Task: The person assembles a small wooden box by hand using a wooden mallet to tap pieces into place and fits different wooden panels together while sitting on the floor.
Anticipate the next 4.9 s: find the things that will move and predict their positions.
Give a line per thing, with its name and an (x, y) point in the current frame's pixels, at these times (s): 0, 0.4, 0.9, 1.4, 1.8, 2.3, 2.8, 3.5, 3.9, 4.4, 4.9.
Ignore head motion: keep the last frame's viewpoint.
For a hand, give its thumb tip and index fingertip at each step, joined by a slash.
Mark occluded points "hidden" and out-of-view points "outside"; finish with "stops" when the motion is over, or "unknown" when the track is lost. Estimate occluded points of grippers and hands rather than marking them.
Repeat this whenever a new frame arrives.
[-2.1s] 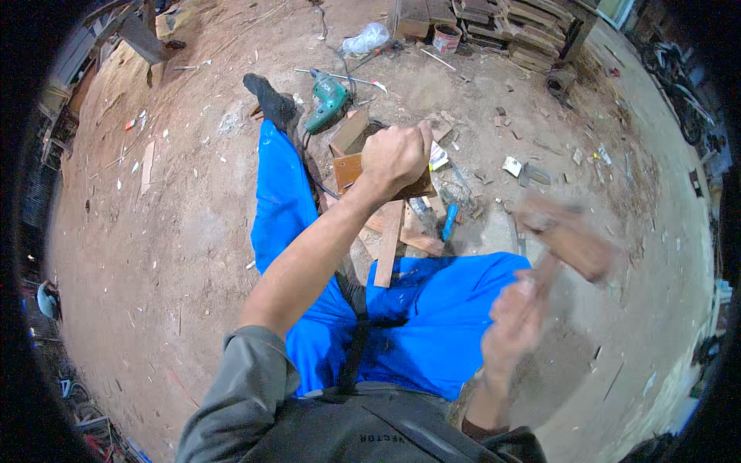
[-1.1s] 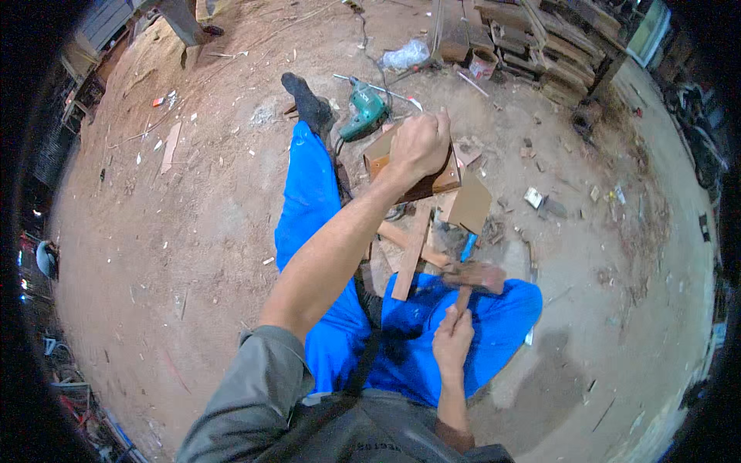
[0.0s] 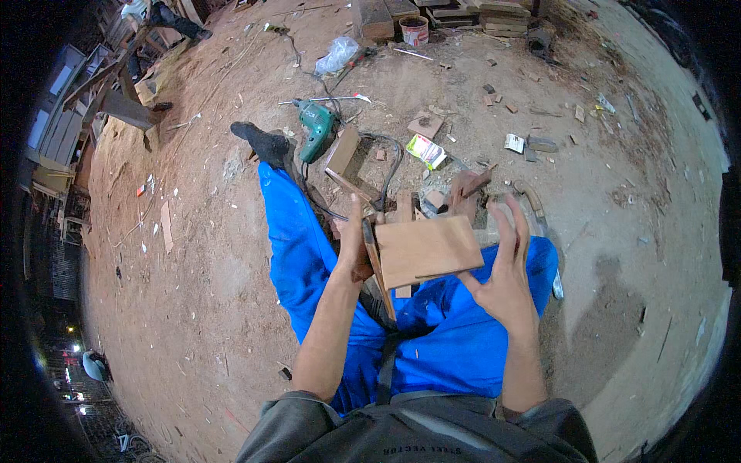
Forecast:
pair of joined varnished wooden panels: (415, 252) (423, 256) (429, 267) (434, 266) (410, 270) (396, 290) (397, 290) (408, 271) (414, 308) (394, 335) (411, 354)
left hand: (348, 190)/(381, 220) (382, 228)/(392, 212) (413, 287)/(400, 218) (405, 296)/(403, 228) (403, 296)/(390, 229) (383, 315)/(380, 249) (403, 317)/(391, 251) (385, 305)/(384, 244) (375, 327)/(387, 268) (367, 357)/(388, 294) (364, 388)/(386, 320)
right hand: (467, 264)/(494, 213) (470, 277)/(480, 260) (487, 269)/(483, 262) (485, 271)/(489, 249) (442, 304)/(459, 258) (441, 317)/(441, 291) (411, 321)/(437, 266) (449, 321)/(426, 266) (439, 343)/(403, 324) (441, 373)/(411, 346) (451, 409)/(426, 393)

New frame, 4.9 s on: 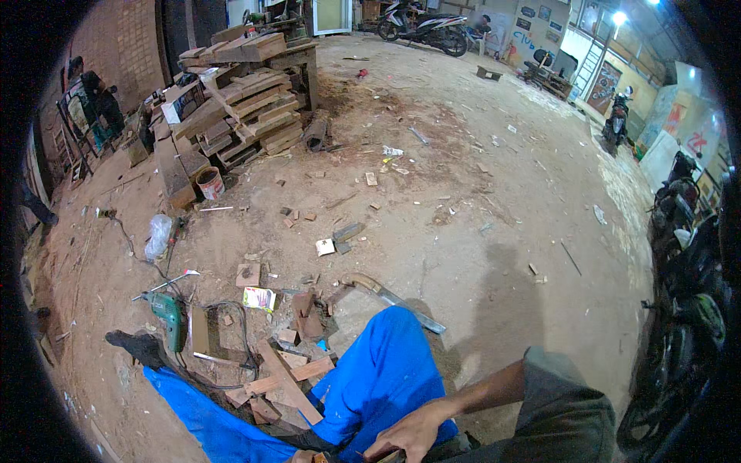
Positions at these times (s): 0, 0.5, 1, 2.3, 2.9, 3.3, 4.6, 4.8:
pair of joined varnished wooden panels: (347, 457) (326, 448) (315, 442) (302, 446) (316, 454) outside outside (337, 458)
left hand: outside/(309, 446) outside/(292, 433) outside/(280, 429) outside/(267, 432) outside/(266, 428) outside/(293, 452) outside/(300, 446) outside/(315, 460)
right hand: outside (388, 442)/(364, 438) (370, 440)/(335, 415) (358, 453)/(311, 413) (389, 452)/(347, 445) outside outside outside

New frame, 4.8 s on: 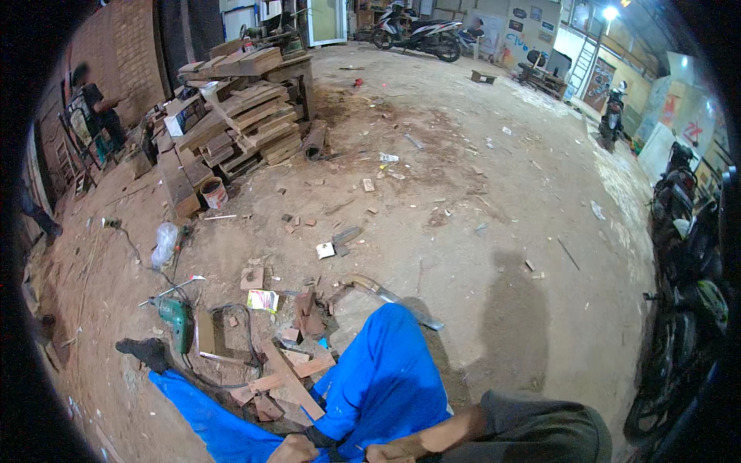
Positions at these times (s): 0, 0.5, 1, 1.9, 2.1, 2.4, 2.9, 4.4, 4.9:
pair of joined varnished wooden panels: (337, 448) (297, 433) (311, 444) (311, 453) (307, 449) (304, 451) (300, 440) (310, 415) (313, 402)
left hand: outside/(316, 450) (305, 447)/(275, 408) outside/(281, 434) outside/(269, 423) outside/(262, 420) outside/(262, 420) outside/(264, 414) (321, 436)/(265, 398) (327, 428)/(262, 399)
right hand: outside (346, 453)/(318, 432) (361, 440)/(325, 427) (382, 431)/(360, 433) (376, 426)/(358, 424) (373, 428)/(362, 421) (363, 427)/(324, 398) (364, 413)/(310, 384) (344, 392)/(299, 364)

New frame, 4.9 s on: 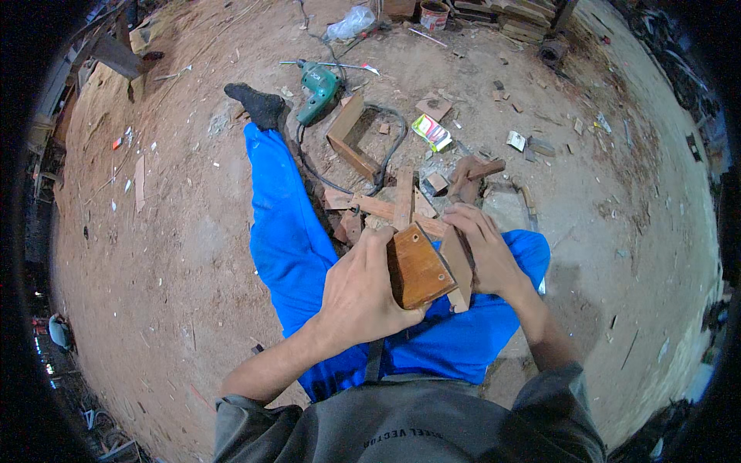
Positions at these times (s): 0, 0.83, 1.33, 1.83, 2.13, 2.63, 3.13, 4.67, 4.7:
wooden mallet: (469, 178) (481, 196) (509, 216) (584, 217) (567, 168) (507, 226) (451, 230) (471, 228) (479, 227)
pair of joined varnished wooden panels: (431, 267) (387, 230) (408, 219) (418, 206) (384, 200) (365, 195) (354, 164) (364, 158) (357, 158)
left hand: (423, 305)/(391, 226) (399, 244)/(353, 201) (408, 188)/(381, 187) (403, 165)/(390, 170) (363, 165)/(356, 165) (344, 160)/(337, 156) (344, 161)/(339, 160) (358, 216)/(364, 202) (353, 212)/(358, 199)
right hand: (454, 277)/(451, 219) (493, 216)/(495, 212) (510, 252)/(505, 249) (558, 268)/(547, 252) (567, 215)/(546, 220) (506, 239)/(494, 246) (453, 255)/(448, 272) (469, 250)/(468, 258) (474, 251)/(472, 264)

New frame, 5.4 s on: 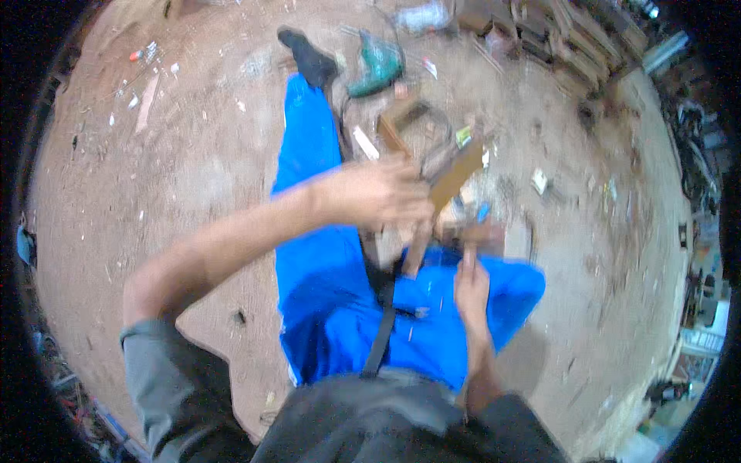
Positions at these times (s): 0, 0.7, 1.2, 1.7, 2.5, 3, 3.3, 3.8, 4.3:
wooden mallet: (475, 236) (486, 210) (497, 237) (494, 245) (506, 235) stops
pair of joined varnished wooden panels: (434, 183) (391, 183) (412, 210) (436, 213) (431, 211) (421, 202) (424, 204) (409, 190) (424, 192)
left hand: (405, 212)/(416, 203) (417, 219)/(427, 209) (387, 232)/(395, 226) (413, 213)/(428, 194) (426, 214)/(395, 193) (425, 221)/(399, 182) (442, 236)/(425, 181) (433, 220)/(397, 173) (418, 160)/(423, 169)
right hand: (466, 243)/(469, 241) (480, 243)/(470, 260) (489, 258)/(482, 273) (501, 262)/(485, 247) (433, 252)/(442, 226) (434, 250)/(435, 211) (418, 242)/(439, 199) (408, 254)/(428, 208) (414, 252)/(421, 212)

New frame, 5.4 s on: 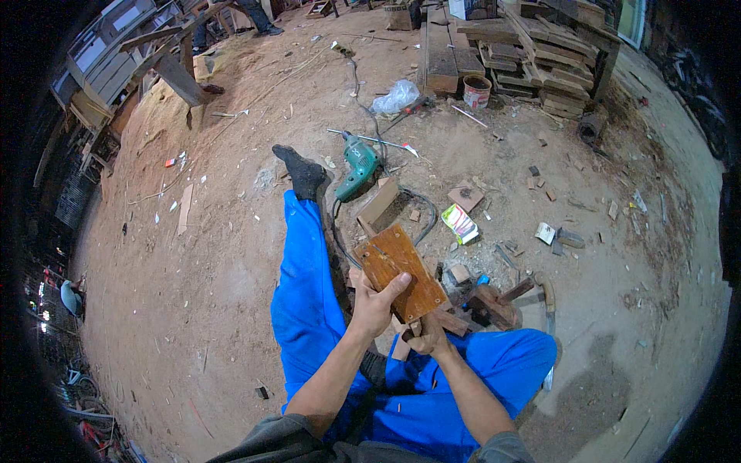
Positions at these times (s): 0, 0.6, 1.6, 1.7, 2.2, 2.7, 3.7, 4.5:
pair of joined varnished wooden panels: (402, 275) (402, 282) (412, 276) (409, 276) (412, 274) (375, 289) (391, 269) (393, 264)
left hand: (410, 278)/(403, 260) (417, 292)/(407, 272) (425, 279)/(420, 263) (420, 274)/(417, 258) (399, 291)/(438, 237) (396, 277)/(355, 257) (399, 251)/(391, 244) (400, 243)/(395, 235)
right hand: (402, 335)/(399, 300) (402, 339)/(395, 308) (402, 338)/(398, 314) (406, 330)/(405, 316) (408, 338)/(406, 321) (391, 329)/(406, 293) (413, 315)/(415, 288) (412, 318)/(419, 290)

